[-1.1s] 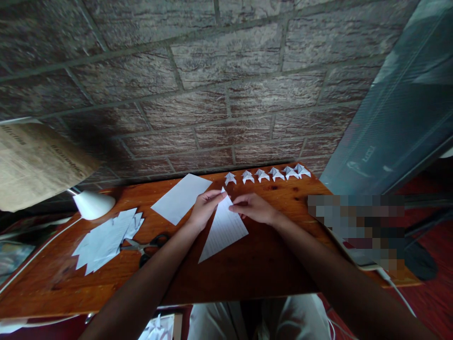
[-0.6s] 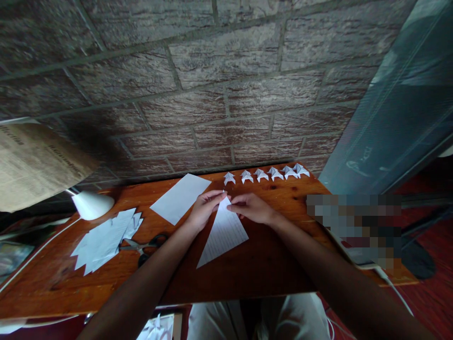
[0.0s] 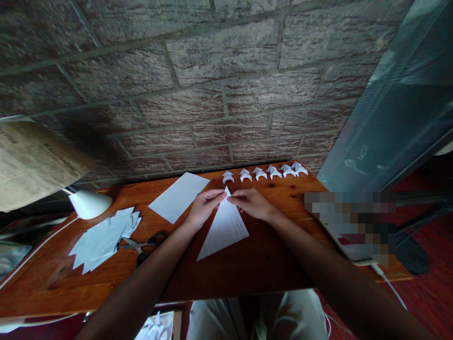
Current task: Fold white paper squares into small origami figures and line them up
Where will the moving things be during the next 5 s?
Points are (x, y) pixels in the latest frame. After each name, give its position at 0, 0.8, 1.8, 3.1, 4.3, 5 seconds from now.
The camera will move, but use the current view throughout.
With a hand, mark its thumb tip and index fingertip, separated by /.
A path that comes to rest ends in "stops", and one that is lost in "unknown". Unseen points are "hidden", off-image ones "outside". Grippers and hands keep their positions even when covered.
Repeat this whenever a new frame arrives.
white lined paper square: (225, 228) (239, 203) (235, 187) (224, 190) (230, 203) (217, 193)
left hand: (226, 195)/(227, 191) (237, 221)/(237, 193) (232, 207)/(231, 191) (217, 189)/(217, 187) (219, 193)/(219, 186) (193, 175)/(208, 178)
right hand: (228, 199)/(231, 206) (245, 179)/(245, 186) (243, 174)/(236, 185) (236, 192)/(234, 189) (237, 194)/(234, 190) (229, 206)/(221, 191)

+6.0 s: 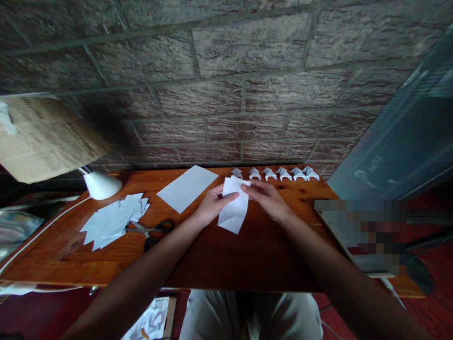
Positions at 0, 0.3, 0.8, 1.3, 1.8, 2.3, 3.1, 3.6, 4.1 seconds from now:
left hand: (238, 193)/(239, 188) (240, 196)/(241, 188) (241, 195)/(243, 194) (236, 188)/(236, 191) (233, 187)/(235, 194) (234, 187)/(235, 196) (234, 188)/(235, 192) (234, 188)/(236, 193) (233, 187)/(236, 189)
right hand: (242, 186)/(238, 185) (241, 191)/(238, 188) (242, 190)/(242, 187) (240, 194)/(239, 189) (239, 194)/(238, 188) (239, 194)/(237, 189) (239, 196)/(239, 190) (239, 195)/(238, 190) (244, 185)/(239, 185)

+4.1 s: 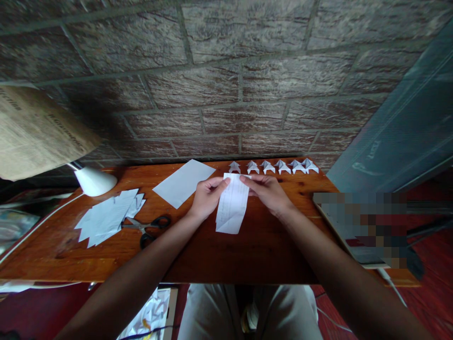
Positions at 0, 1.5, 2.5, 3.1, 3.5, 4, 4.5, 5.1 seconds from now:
white lined paper square: (232, 203) (230, 201) (235, 193) (235, 193) (235, 192) (234, 186) (229, 180) (229, 179)
left hand: (230, 181)/(233, 183) (226, 178)/(231, 180) (234, 185)/(236, 181) (233, 184)/(237, 183) (232, 182)/(235, 183) (230, 180)/(233, 183) (224, 176)/(228, 179) (223, 175)/(228, 178)
right hand: (241, 179)/(236, 179) (237, 185)/(232, 182) (240, 180)/(238, 180) (241, 179)/(238, 179) (241, 178)/(238, 180) (238, 186)/(234, 186) (234, 192)/(232, 192) (231, 197)/(229, 196)

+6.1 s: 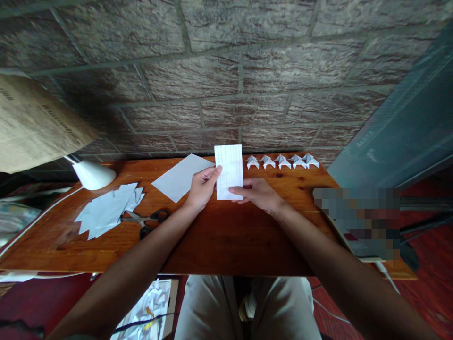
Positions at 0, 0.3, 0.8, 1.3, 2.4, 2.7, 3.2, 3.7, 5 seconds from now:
white lined paper square: (229, 172) (234, 168) (239, 162) (239, 160) (245, 169) (245, 170) (246, 169) (237, 175) (232, 187)
left hand: (221, 168)/(225, 175) (229, 174)/(230, 176) (231, 176)/(231, 175) (230, 175)/(230, 171) (235, 178)/(235, 176) (234, 178)/(235, 176) (232, 176)/(235, 175) (231, 175)/(232, 172) (227, 173)/(230, 177)
right hand: (228, 190)/(228, 189) (232, 185)/(232, 185) (235, 180)/(236, 185) (234, 181)/(234, 185) (243, 173)/(240, 172) (241, 176)/(239, 174) (240, 175)/(239, 173) (234, 182)/(233, 180) (244, 167)/(242, 172)

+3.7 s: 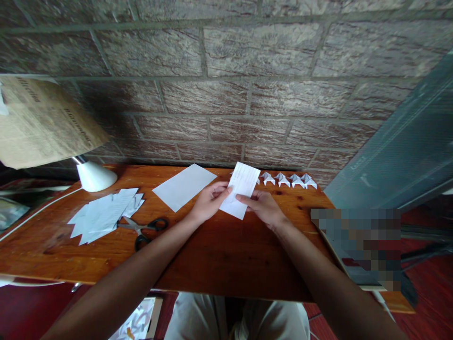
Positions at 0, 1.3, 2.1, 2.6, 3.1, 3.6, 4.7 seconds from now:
white lined paper square: (239, 190) (233, 201) (233, 200) (232, 199) (232, 199) (231, 198) (230, 195)
left hand: (234, 189)/(234, 186) (230, 186)/(232, 191) (229, 186)/(231, 189) (227, 185)/(230, 187) (226, 186)/(229, 188) (225, 186)/(228, 187) (225, 182)/(227, 185)
right hand: (236, 196)/(234, 194) (247, 183)/(244, 187) (253, 178)/(246, 181) (242, 189)/(238, 189) (238, 194)/(236, 195) (236, 200)/(235, 200) (232, 204)/(232, 206)

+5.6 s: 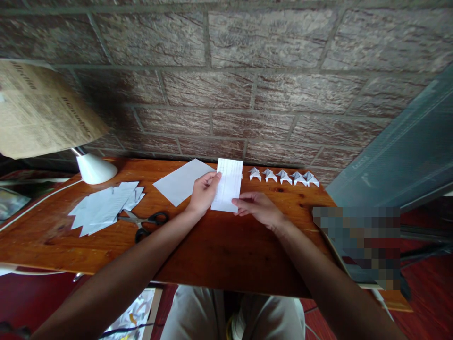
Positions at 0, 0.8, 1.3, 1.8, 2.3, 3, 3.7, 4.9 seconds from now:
white lined paper square: (227, 185) (227, 184) (225, 182) (224, 180) (231, 184) (238, 201) (237, 206) (230, 195)
left hand: (222, 173)/(225, 179) (221, 173)/(223, 176) (219, 171)/(221, 174) (218, 171)/(218, 177) (219, 172)/(208, 163) (238, 187)/(239, 192) (231, 182)/(235, 182) (224, 175)/(227, 177)
right hand: (231, 201)/(234, 205) (234, 198)/(236, 200) (235, 198)/(235, 201) (236, 197)/(237, 191) (244, 195)/(239, 184) (250, 180)/(249, 185) (247, 183)/(246, 179) (236, 194)/(231, 195)

